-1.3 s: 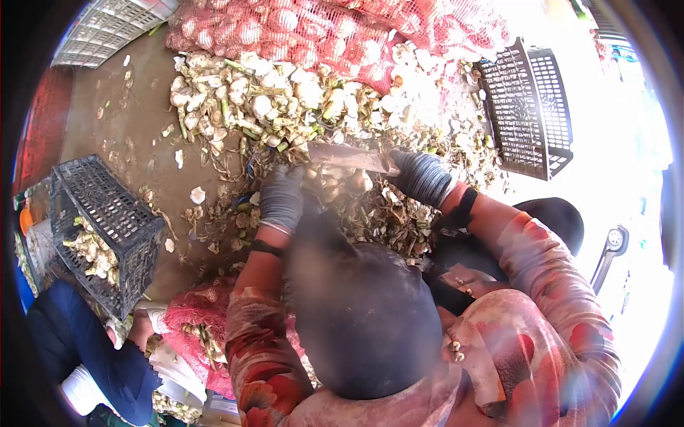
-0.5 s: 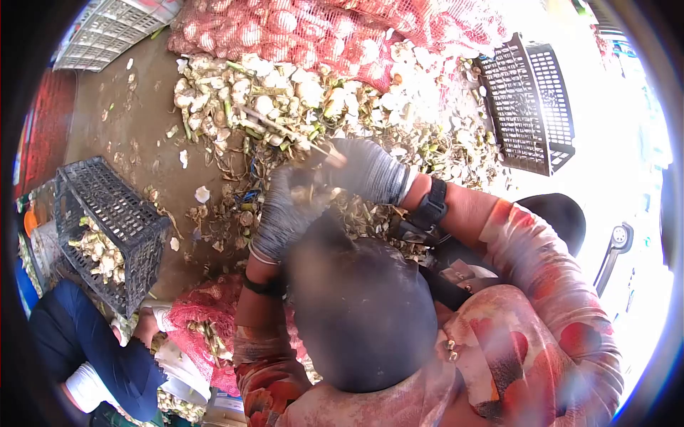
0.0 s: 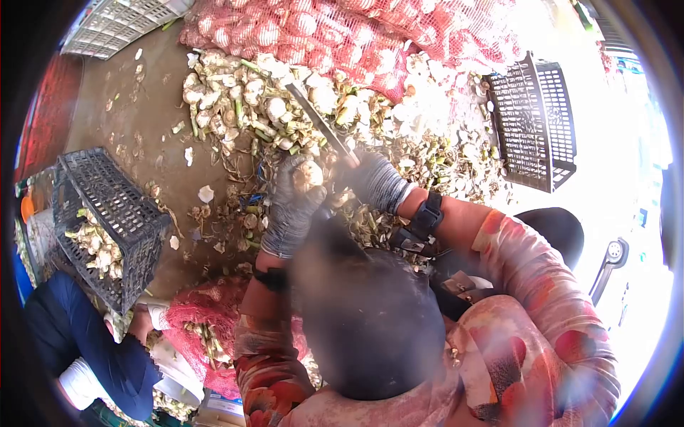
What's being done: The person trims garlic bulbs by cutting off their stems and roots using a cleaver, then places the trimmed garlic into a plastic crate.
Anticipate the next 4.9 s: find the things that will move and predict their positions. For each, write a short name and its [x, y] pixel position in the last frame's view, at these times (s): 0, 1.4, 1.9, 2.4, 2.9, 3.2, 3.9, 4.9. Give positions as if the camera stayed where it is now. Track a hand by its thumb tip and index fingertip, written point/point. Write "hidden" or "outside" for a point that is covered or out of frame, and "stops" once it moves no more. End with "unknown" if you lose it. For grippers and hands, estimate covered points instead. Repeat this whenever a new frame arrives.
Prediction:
steel cleaver: [318, 121] [380, 125] [353, 163] [357, 151] [296, 150] [302, 197] [386, 120] [299, 166]
garlic bulb: hidden hidden [308, 185] [311, 193] [296, 167] [300, 167] [134, 228] hidden
left hand: [321, 188]/[305, 158] [150, 210]/[158, 179] [313, 177]/[313, 177] [316, 192]/[311, 183] [314, 172]/[318, 154] [307, 197]/[305, 186] [150, 233]/[154, 200] [336, 183]/[336, 167]
right hand: [331, 174]/[343, 175] [404, 158]/[408, 149] [383, 182]/[391, 168] [376, 178]/[376, 167] [332, 180]/[341, 169] [368, 195]/[360, 181] [411, 152]/[416, 142] [347, 190]/[354, 170]

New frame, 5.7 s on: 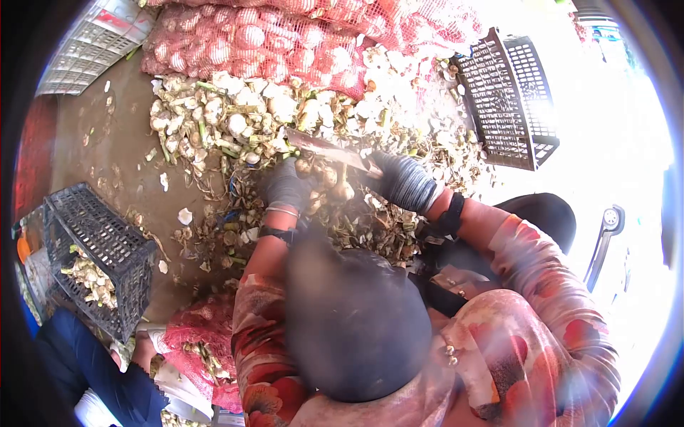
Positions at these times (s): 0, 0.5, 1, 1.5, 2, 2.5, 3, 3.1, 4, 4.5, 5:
steel cleaver: [329, 151] [279, 207] [345, 139] [267, 160] [344, 124] [336, 165] [320, 154] [275, 145] [294, 174] [331, 123] [335, 119]
garlic bulb: [303, 168] [282, 181] [274, 202] [295, 193] [98, 275] hidden hidden hidden hidden hidden hidden
garlic bulb: hidden hidden hidden hidden hidden hidden [298, 190] [296, 190] [260, 176] [141, 188] [58, 242]
left hand: [311, 176]/[292, 163] [301, 208]/[282, 178] [297, 198]/[271, 173] [271, 175]/[286, 160] [164, 223]/[166, 191] [319, 186]/[315, 174] [301, 198]/[296, 183] [313, 196]/[302, 168] [280, 201]/[262, 181] [154, 177]/[138, 177] [63, 224]/[43, 233]
right hand: [360, 176]/[369, 163] [343, 205]/[332, 190] [368, 177]/[361, 166] [302, 198]/[302, 175] [376, 160]/[374, 149] [369, 184]/[375, 172] [344, 185]/[352, 171] [299, 188]/[310, 165] [335, 155]/[330, 146] [359, 138]/[363, 126] [360, 136]/[368, 125]

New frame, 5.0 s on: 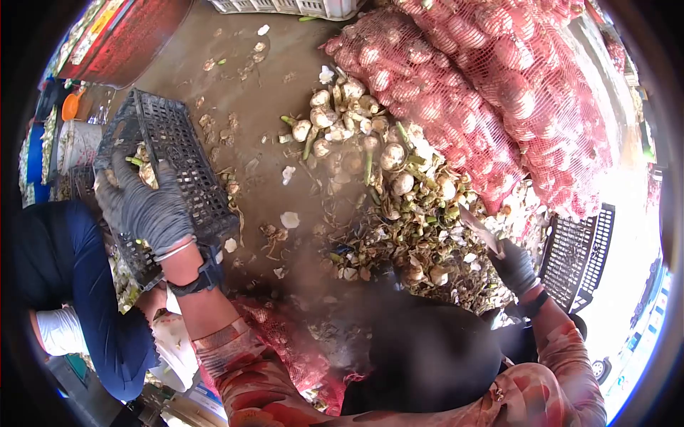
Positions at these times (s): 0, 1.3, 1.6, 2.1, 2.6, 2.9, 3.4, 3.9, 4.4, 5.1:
steel cleaver: [479, 230] [496, 267] [483, 264] [460, 254] [430, 292] [471, 220] [436, 257] [486, 231] [448, 265] [416, 301]
garlic bulb: hidden hidden [441, 243] [426, 242] [424, 258] [442, 309] [437, 290] [206, 283] hidden hidden
garlic bulb: hidden hidden hidden [412, 253] [412, 253] [412, 253] [412, 253] [412, 253] [414, 255] [414, 267]
left hand: [166, 156]/[128, 146] [434, 263]/[451, 244] [434, 258]/[440, 229] [443, 256]/[435, 228] [422, 285]/[427, 265] [453, 320]/[451, 280] [444, 286]/[445, 261] [223, 290]/[260, 255] [422, 272]/[414, 253] [407, 303]/[407, 282]
right hand: [490, 255]/[498, 249] [503, 292]/[509, 283] [493, 290]/[498, 280] [478, 283]/[481, 270] [473, 296]/[471, 284] [473, 258]/[475, 250] [446, 303]/[449, 273] [483, 263]/[484, 260] [461, 290]/[466, 278] [459, 312]/[458, 300]

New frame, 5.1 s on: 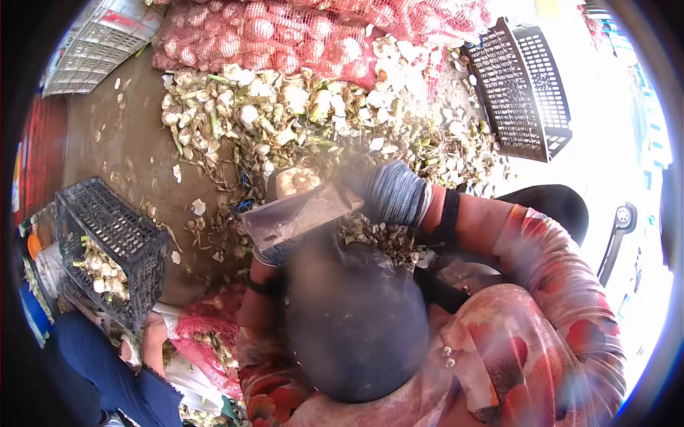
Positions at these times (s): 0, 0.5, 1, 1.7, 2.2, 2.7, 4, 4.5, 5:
steel cleaver: [297, 213] [297, 215] [312, 212] [282, 178] [362, 114] [349, 124] [345, 142] [298, 202] [363, 111]
garlic bulb: [297, 183] [293, 181] [303, 186] [317, 198] [94, 300] hidden hidden hidden hidden
garlic bulb: hidden hidden hidden hidden hidden [276, 132] [338, 164] [301, 165] [317, 189]
left hand: [306, 222]/[296, 201] [318, 219]/[293, 185] [327, 219]/[302, 182] [302, 185]/[302, 166] [108, 298]/[109, 247] [282, 138]/[262, 129] [357, 200]/[358, 176] [317, 179]/[300, 146] [342, 200]/[318, 165]
right hand: [361, 202]/[351, 190] [366, 197]/[352, 180] [365, 181]/[351, 169] [334, 191]/[334, 166] [387, 145]/[394, 144] [375, 150]/[381, 144] [382, 167]/[393, 153] [364, 189]/[349, 175] [386, 143]/[384, 131]

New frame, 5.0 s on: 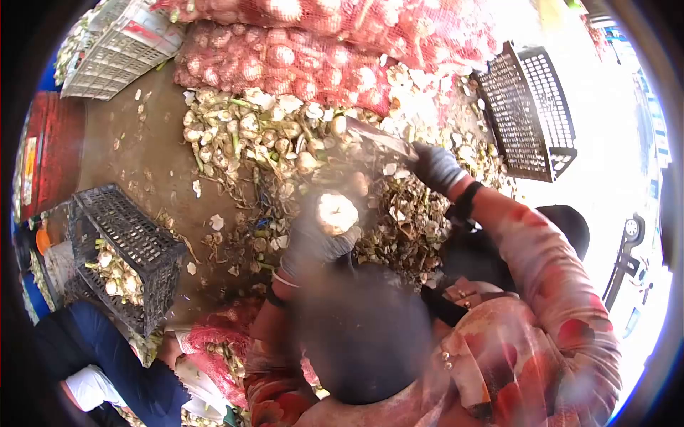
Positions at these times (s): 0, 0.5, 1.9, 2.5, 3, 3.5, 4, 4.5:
steel cleaver: [377, 138] [307, 165] [333, 201] [365, 139] [312, 192] [363, 142] [349, 187] [325, 139]
garlic bulb: [336, 212] [329, 200] hidden hidden hidden hidden hidden hidden
garlic bulb: [358, 184] hidden [337, 177] [331, 191] [336, 211] [134, 276] [153, 149] [153, 149]
left hand: [358, 224]/[336, 190] [329, 191]/[322, 172] [351, 194]/[329, 164] [359, 203]/[334, 168] [326, 198]/[323, 180] [195, 219]/[204, 187] [313, 188]/[305, 179] [335, 203]/[324, 175]
right hand: [398, 169]/[397, 157] [340, 208]/[339, 173] [387, 208]/[380, 193] [380, 173]/[383, 173] [358, 210]/[355, 182] [388, 174]/[397, 166] [378, 201]/[383, 190] [353, 189]/[357, 177]

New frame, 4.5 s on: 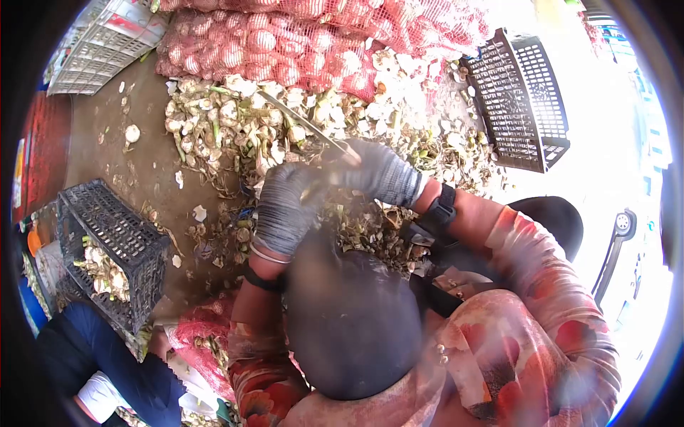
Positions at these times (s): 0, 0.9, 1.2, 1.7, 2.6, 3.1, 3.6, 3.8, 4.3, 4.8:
steel cleaver: [305, 124] [289, 213] [337, 139] [336, 152] [289, 104] [284, 189] [331, 142] [384, 117] [340, 123] [334, 133]
garlic bulb: [310, 192] [288, 177] [288, 206] hidden hidden hidden hidden hidden hidden hidden
garlic bulb: hidden hidden hidden [255, 159] [286, 185] [284, 164] [277, 204] [111, 298] hidden hidden
garlic bulb: hidden hidden hidden hidden hidden hidden hidden hidden [245, 100] [268, 175]
left hand: [315, 191]/[304, 162] [303, 204]/[284, 174] [309, 219]/[285, 184] [260, 154]/[252, 153] [303, 179]/[280, 152] [300, 192]/[287, 169] [284, 204]/[260, 184] [126, 296]/[119, 260] [246, 115]/[231, 100] [278, 180]/[269, 171]
right hand: [334, 176]/[339, 164] [355, 195]/[336, 181] [374, 158]/[373, 153] [369, 171]/[376, 159] [306, 172]/[320, 163] [338, 185]/[340, 172] [374, 167]/[376, 159] [406, 143]/[417, 141] [371, 149]/[380, 140] [350, 167]/[355, 151]

